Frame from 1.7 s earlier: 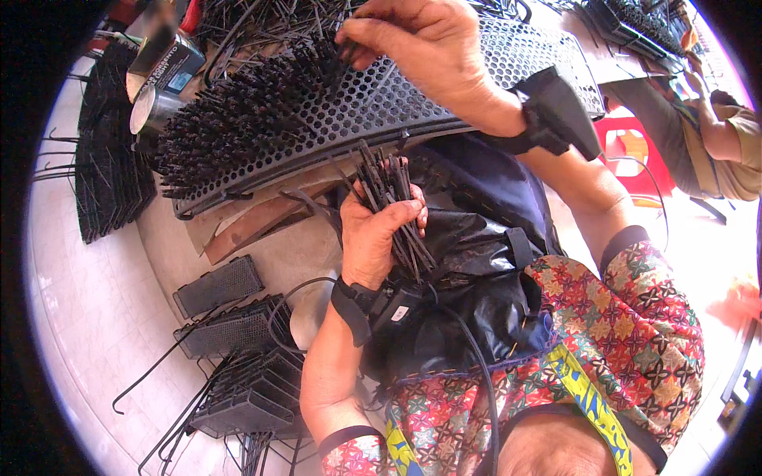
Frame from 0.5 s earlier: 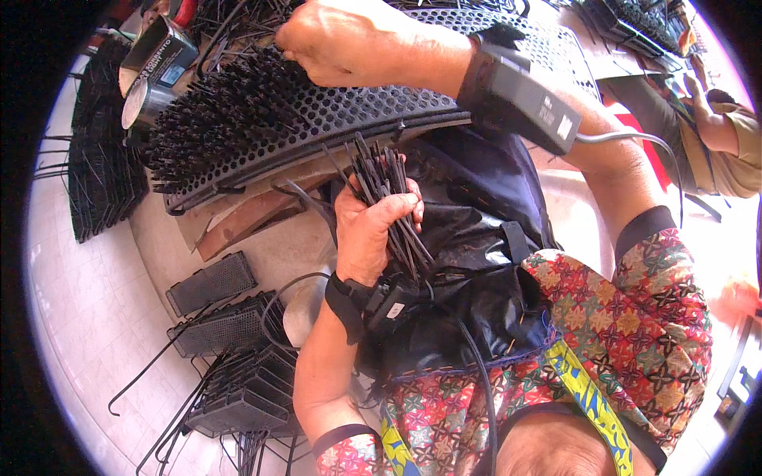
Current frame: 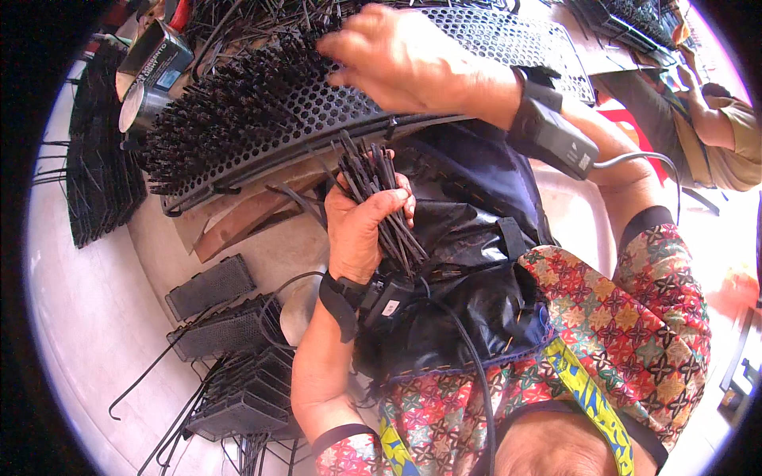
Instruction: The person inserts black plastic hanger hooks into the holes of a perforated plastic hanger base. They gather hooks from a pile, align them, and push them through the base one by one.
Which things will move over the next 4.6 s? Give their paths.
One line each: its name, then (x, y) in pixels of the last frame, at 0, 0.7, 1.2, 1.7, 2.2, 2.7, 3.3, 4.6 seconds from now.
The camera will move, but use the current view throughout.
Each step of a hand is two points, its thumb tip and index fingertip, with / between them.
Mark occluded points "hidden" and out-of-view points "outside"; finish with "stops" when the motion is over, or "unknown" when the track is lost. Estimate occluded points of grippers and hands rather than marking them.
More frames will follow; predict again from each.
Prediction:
bundle of black plastic hooks: (377, 193) (371, 194) (376, 197) (375, 195) (388, 203) (384, 199) (389, 201) (361, 189)
small bunch of black plastic hooks: hidden hidden hidden hidden (381, 121) (335, 50) hidden hidden
left hand: (400, 193)/(389, 155) (395, 195)/(382, 155) (401, 195)/(388, 156) (404, 196)/(394, 160) (418, 209)/(409, 166) (411, 199)/(400, 161) (415, 206)/(403, 169) (381, 172)/(356, 127)
right hand: (332, 89)/(347, 65) (333, 50)/(326, 28) (277, 57)/(276, 41) (313, 114)/(328, 96) (368, 83)/(370, 92) (336, 26)/(341, 25) (312, 81)/(309, 72) (443, 237)/(410, 232)

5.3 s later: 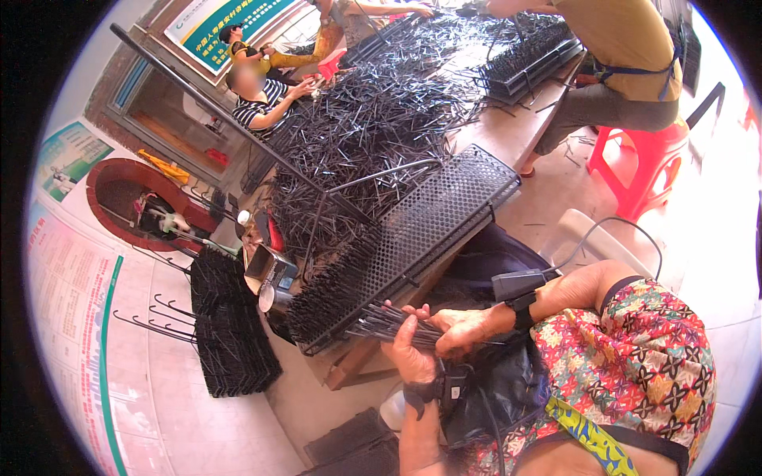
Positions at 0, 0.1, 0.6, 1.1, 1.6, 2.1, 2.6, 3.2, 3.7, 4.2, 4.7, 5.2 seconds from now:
bundle of black plastic hooks: (402, 327) (405, 330) (387, 332) (401, 325) (408, 328) (406, 341) (408, 344) (408, 344) (412, 340) stops
small bunch of black plastic hooks: hidden hidden hidden hidden hidden hidden hidden hidden hidden (420, 309) (420, 311) (406, 260)
left hand: (413, 319)/(391, 303) (417, 321)/(395, 306) (382, 317)/(369, 312) (406, 313)/(393, 303) (418, 319)/(411, 312) (412, 332)/(409, 322) (415, 333)/(413, 325) (418, 333)/(412, 326) (424, 334)/(422, 323) stops
right hand: (441, 353)/(447, 351) (443, 358)/(449, 355) (431, 315)/(439, 337) (463, 326)/(457, 329) (438, 285)/(438, 279) (350, 281)/(347, 275) (348, 292)/(345, 285) (373, 318)/(377, 300) (400, 312)/(405, 310) (408, 309)/(413, 307) (411, 307)/(410, 307) (401, 237)/(400, 236)

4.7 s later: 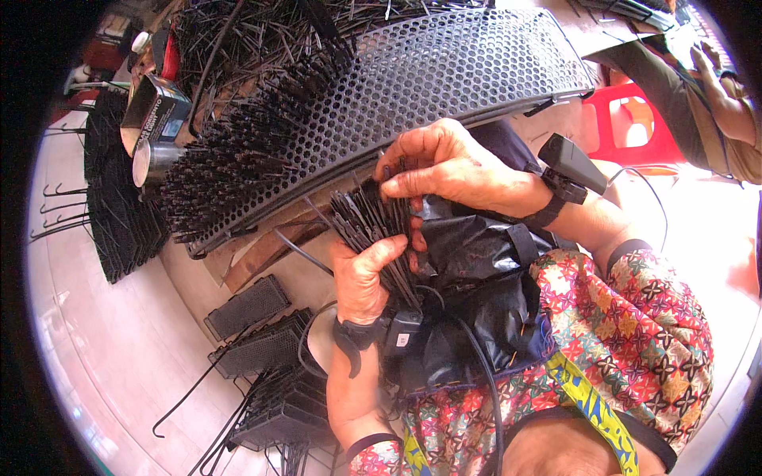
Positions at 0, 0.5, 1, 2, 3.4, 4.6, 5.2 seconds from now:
bundle of black plastic hooks: (376, 236) (369, 236) (366, 236) (364, 238) (366, 238) (370, 234) (362, 241)
small bunch of black plastic hooks: (401, 196) (400, 102) (347, 68) hidden hidden hidden hidden
small bunch of black plastic hooks: hidden hidden hidden hidden hidden (392, 194) (375, 77)
left hand: (402, 238)/(399, 205) (397, 236)/(389, 209) (392, 237)/(383, 208) (388, 234)/(383, 207) (393, 226)/(389, 207) (398, 233)/(396, 213) (385, 236)/(380, 223)
right hand: (387, 187)/(383, 185) (408, 62)/(401, 59) (348, 54)/(346, 46) (301, 90)/(304, 75) (379, 208)/(373, 203) (386, 193)/(380, 185) (381, 51)/(375, 52)

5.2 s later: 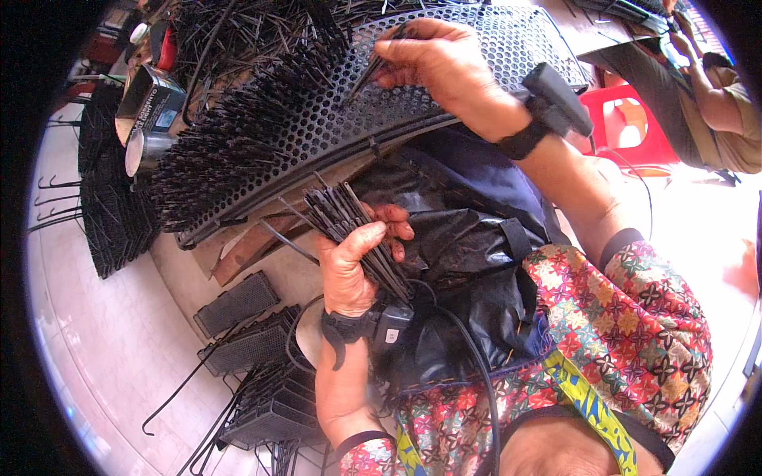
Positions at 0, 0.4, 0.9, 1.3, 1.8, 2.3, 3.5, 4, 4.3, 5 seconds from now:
small bunch of black plastic hooks: (371, 67) (358, 51) (344, 51) (342, 56) (333, 55) (327, 63) (326, 57) hidden hidden hidden
left hand: (377, 228)/(372, 214) (380, 229)/(380, 214) (382, 231)/(379, 215) (383, 231)/(380, 217) (384, 231)/(379, 215) (385, 234)/(379, 217) (391, 229)/(390, 216) (394, 230)/(390, 216) (392, 227)/(390, 214) (378, 217)/(378, 203)
right hand: (379, 41)/(373, 42) (349, 38)/(353, 37) (335, 50)/(333, 42) (334, 59)/(331, 48) (327, 62)/(319, 56) (322, 78)/(312, 71) (315, 78)/(315, 69) (287, 87)/(303, 75) (297, 82)/(305, 75) (315, 70)/(301, 65)

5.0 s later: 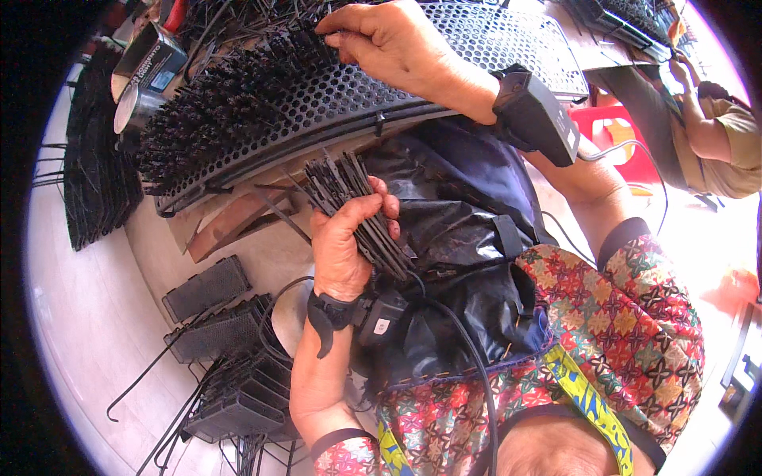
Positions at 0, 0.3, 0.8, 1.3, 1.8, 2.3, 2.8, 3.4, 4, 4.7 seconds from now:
bundle of black plastic hooks: (354, 206) (350, 204) (347, 207) (358, 208) (346, 208) (336, 208) stops
small bunch of black plastic hooks: hidden hidden hidden (384, 156) (392, 147) (384, 51) (352, 36) (326, 39) (315, 36) hidden
left hand: (374, 196)/(373, 183) (373, 193)/(368, 179) (376, 197)/(372, 177) (389, 200)/(383, 178) (377, 199)/(373, 184) (359, 193)/(357, 183) (360, 192)/(359, 185) stops
right hand: (331, 38)/(317, 32) (333, 46)/(324, 36) (363, 177)/(375, 186) (368, 167)/(369, 164) (384, 139)/(383, 134) (382, 43)/(380, 34) (341, 43)/(342, 32) (309, 59)/(322, 49) (312, 47)/(316, 42) (310, 39)/(331, 37)

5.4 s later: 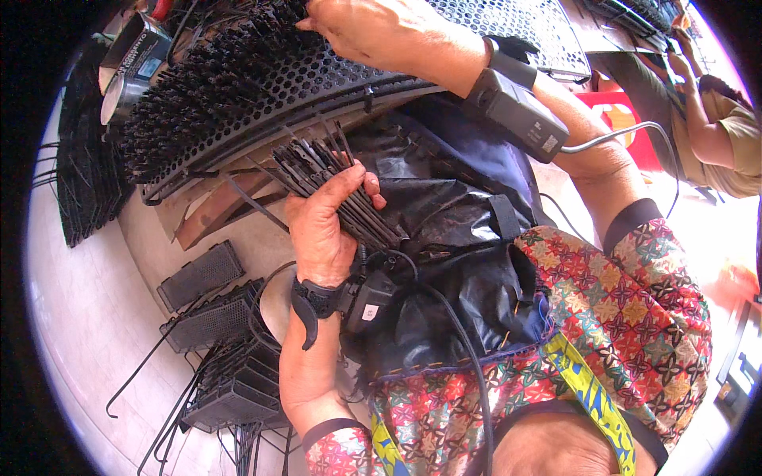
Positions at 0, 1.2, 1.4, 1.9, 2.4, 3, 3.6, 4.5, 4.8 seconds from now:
small bunch of black plastic hooks: hidden (368, 142) (347, 31) (301, 27) hidden hidden hidden hidden hidden
left hand: (355, 168)/(351, 161) (354, 171)/(349, 159) (339, 166)/(338, 160) (346, 170)/(345, 158) (346, 168)/(341, 156) (346, 166)/(343, 156) (360, 171)/(358, 152) stops
right hand: (309, 26)/(327, 11) (356, 117)/(354, 113) (350, 11)/(349, 7) (278, 42)/(280, 29) (255, 56)/(253, 44) (288, 68)/(287, 58) (344, 106)/(351, 116) (288, 60)/(295, 50) (292, 85)/(299, 69)

